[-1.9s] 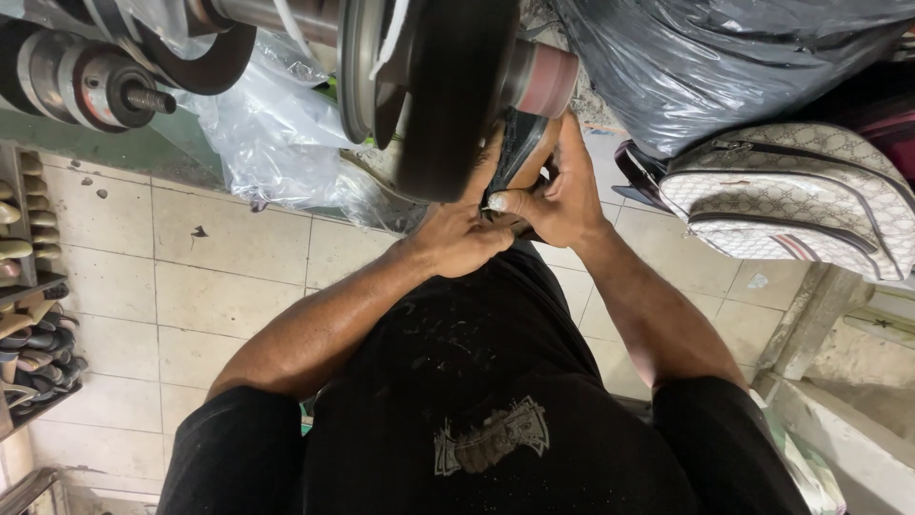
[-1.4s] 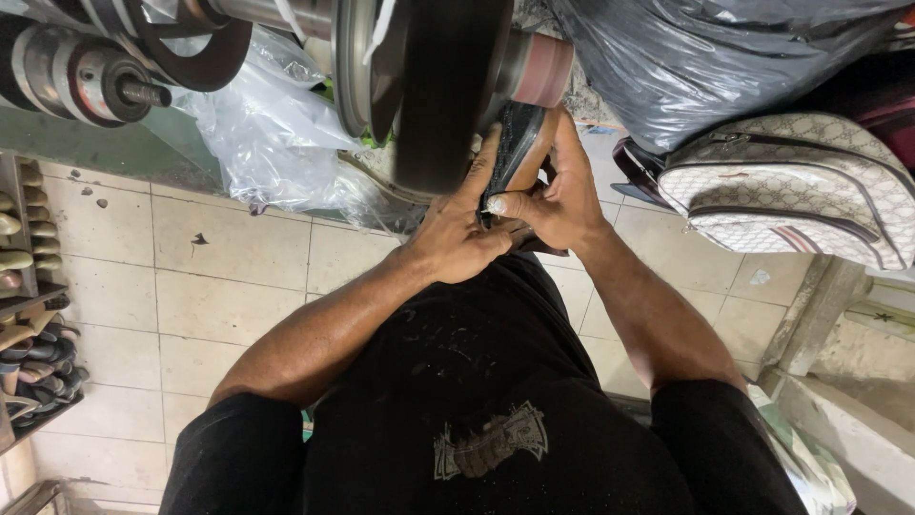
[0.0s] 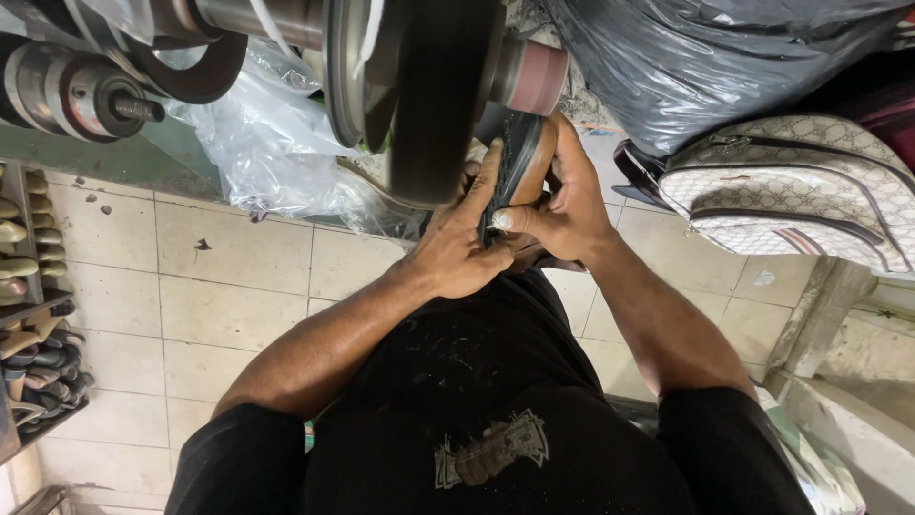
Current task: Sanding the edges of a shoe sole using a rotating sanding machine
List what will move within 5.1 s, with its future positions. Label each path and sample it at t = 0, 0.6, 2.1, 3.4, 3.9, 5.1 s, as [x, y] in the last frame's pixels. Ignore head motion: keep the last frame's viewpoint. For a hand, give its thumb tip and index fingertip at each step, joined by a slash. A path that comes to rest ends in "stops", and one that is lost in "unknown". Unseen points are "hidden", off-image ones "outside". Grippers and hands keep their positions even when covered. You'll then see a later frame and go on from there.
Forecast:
brown leather shoe with black sole: [522, 183] [515, 188] [518, 199] [520, 197] [520, 208] [510, 235]
right hand: [492, 214]/[533, 95] [490, 221]/[522, 110] [490, 217]/[527, 106] [492, 212]/[527, 100] [493, 202]/[520, 98] [500, 198]/[501, 118]

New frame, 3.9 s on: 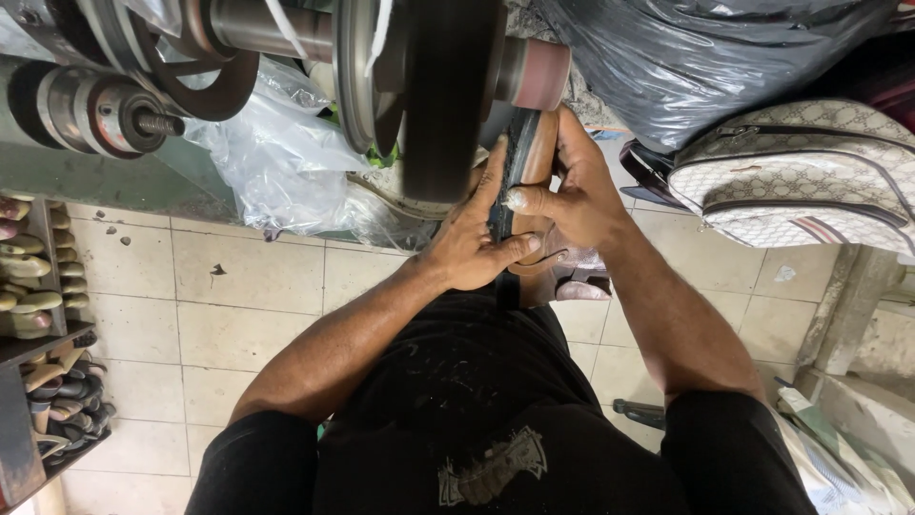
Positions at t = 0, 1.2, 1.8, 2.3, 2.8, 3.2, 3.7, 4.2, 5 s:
brown leather shoe with black sole: [532, 203] [524, 230] [535, 229] [528, 263] [527, 266] [538, 256] [546, 225] [535, 277] [548, 222]
left hand: [536, 238]/[502, 135] [532, 249]/[495, 138] [548, 237]/[494, 129] [535, 301]/[486, 180] [524, 371]/[468, 234] [537, 347]/[475, 214] [550, 305]/[486, 176] [535, 382]/[476, 236] [550, 280]/[489, 166]
right hand: [504, 199]/[526, 95] [511, 192]/[508, 114] [531, 165]/[512, 108] [535, 215]/[518, 126] [531, 181]/[520, 114] [543, 146]/[519, 112] [548, 101]/[526, 73] [538, 167]/[518, 125] [552, 81]/[509, 104]

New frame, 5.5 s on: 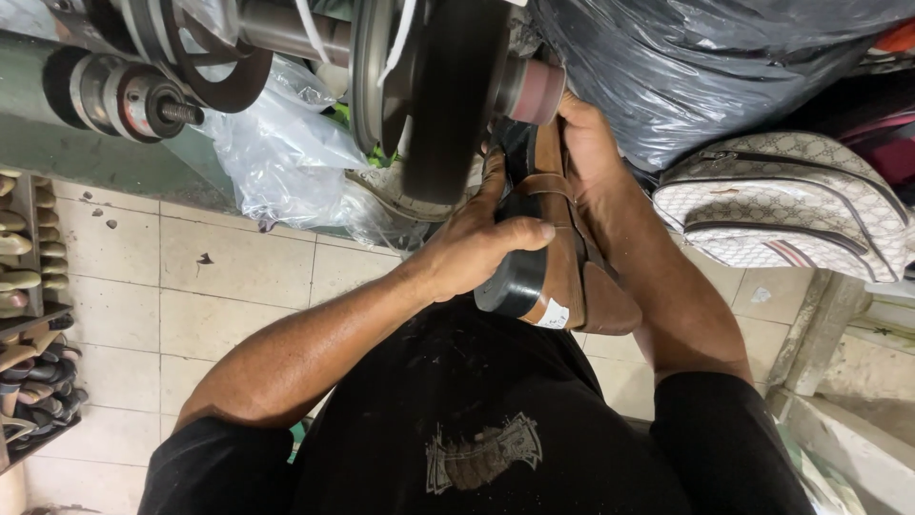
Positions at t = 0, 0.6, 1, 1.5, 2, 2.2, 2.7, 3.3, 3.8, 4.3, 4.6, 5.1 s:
brown leather shoe with black sole: [549, 206] [518, 289] [520, 291] [531, 267] [538, 244] [537, 260] [540, 237] [533, 274] [537, 251] [535, 253] [524, 277] [525, 267]
left hand: [546, 231]/[494, 150] [510, 391]/[461, 256] [502, 404]/[466, 256] [522, 352]/[476, 218] [531, 316]/[484, 196] [532, 351]/[480, 215] [536, 308]/[484, 189] [525, 377]/[474, 233] [530, 337]/[480, 205] [526, 339]/[478, 207] [507, 384]/[468, 243] [509, 361]/[471, 222]
right hand: [542, 91]/[510, 103] [535, 198]/[525, 140] [530, 201]/[524, 140] [542, 152]/[505, 135] [547, 129]/[516, 122] [546, 151]/[521, 128] [546, 122]/[521, 110] [541, 178]/[528, 124] [543, 139]/[532, 99] [543, 142]/[532, 101] [531, 189]/[522, 129] [536, 164]/[531, 111]

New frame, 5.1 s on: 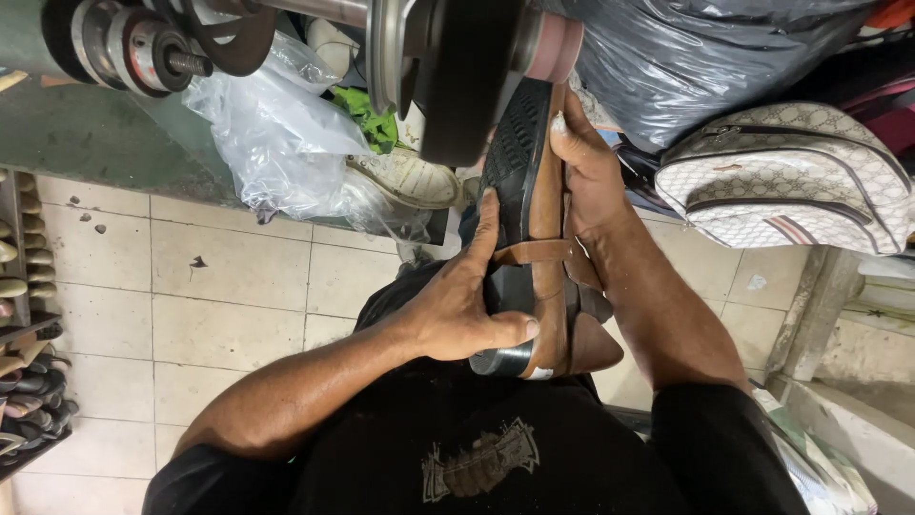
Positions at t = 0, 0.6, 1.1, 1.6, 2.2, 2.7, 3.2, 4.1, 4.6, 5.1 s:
brown leather shoe with black sole: [542, 232] [552, 206] [542, 234] [546, 218] [553, 206] [538, 240] [547, 222] [548, 223] [554, 209] [559, 184]
left hand: [531, 325]/[486, 188] [548, 281]/[493, 158] [536, 340]/[483, 196] [539, 305]/[489, 171] [547, 281]/[494, 155] [521, 353]/[480, 210] [536, 310]/[488, 171] [539, 323]/[492, 184] [547, 288]/[497, 157] [571, 194]/[508, 119]
right hand: [552, 126]/[542, 76] [556, 96]/[542, 57] [550, 140]/[534, 83] [552, 114]/[541, 67] [558, 87]/[543, 51] [547, 153]/[531, 85] [554, 120]/[546, 71] [559, 124]/[543, 77] [563, 101]/[547, 68] [562, 66]/[532, 74]

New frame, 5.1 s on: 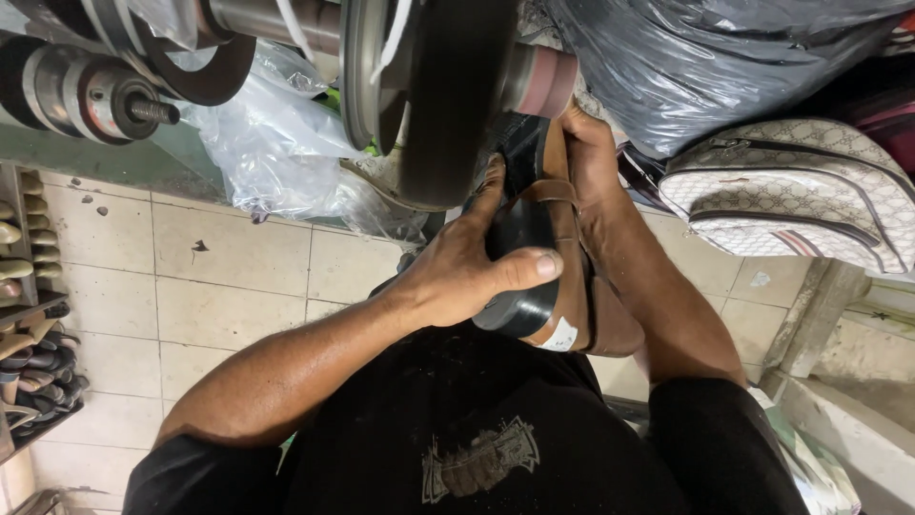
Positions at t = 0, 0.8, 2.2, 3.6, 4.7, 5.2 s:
brown leather shoe with black sole: [549, 223] [555, 220] [543, 251] [526, 287] [533, 277] [536, 265]
left hand: [553, 257]/[498, 154] [558, 250]/[501, 160] [529, 355]/[490, 214] [488, 418]/[473, 265] [504, 400]/[480, 245] [511, 378]/[486, 229]
right hand: [558, 93]/[526, 99] [548, 103]/[524, 111] [551, 132]/[548, 88] [544, 196]/[553, 120] [546, 169]/[543, 109] [549, 157]/[552, 92]

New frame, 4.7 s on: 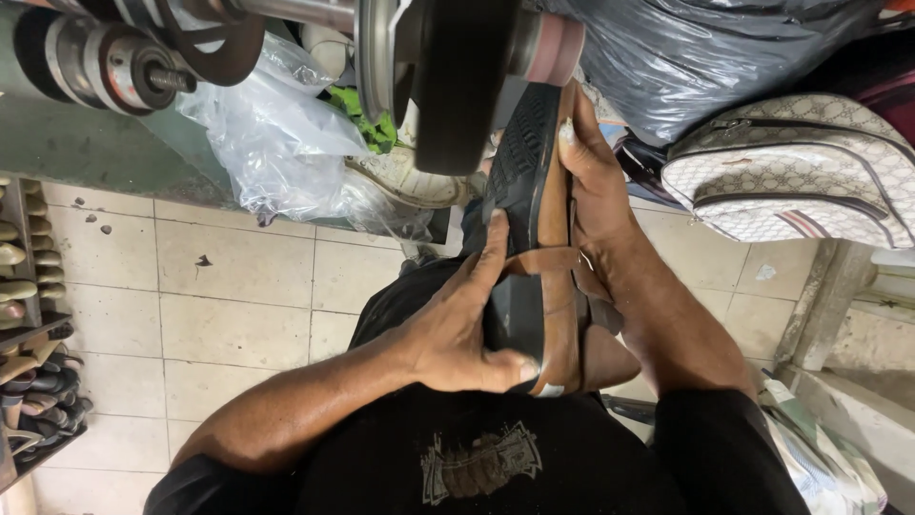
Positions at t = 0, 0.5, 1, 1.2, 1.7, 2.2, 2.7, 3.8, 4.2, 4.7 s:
brown leather shoe with black sole: [549, 243] [551, 231] [552, 227] [546, 249] [537, 255] [550, 234] [554, 233] [559, 240] [561, 219] [539, 251]
left hand: [525, 367]/[493, 214] [532, 341]/[498, 197] [532, 335]/[499, 196] [512, 374]/[490, 224] [495, 362]/[490, 222] [524, 324]/[500, 194] [535, 329]/[503, 195] [547, 340]/[503, 200] [550, 313]/[508, 184] [513, 381]/[485, 237]
right hand: [558, 132]/[551, 76] [560, 121]/[558, 60] [561, 109]/[559, 53] [557, 144]/[556, 78] [556, 141]/[566, 78] [561, 106]/[553, 59] [567, 108]/[558, 60] [566, 119]/[562, 63] [567, 96]/[559, 47] [551, 165]/[558, 87]

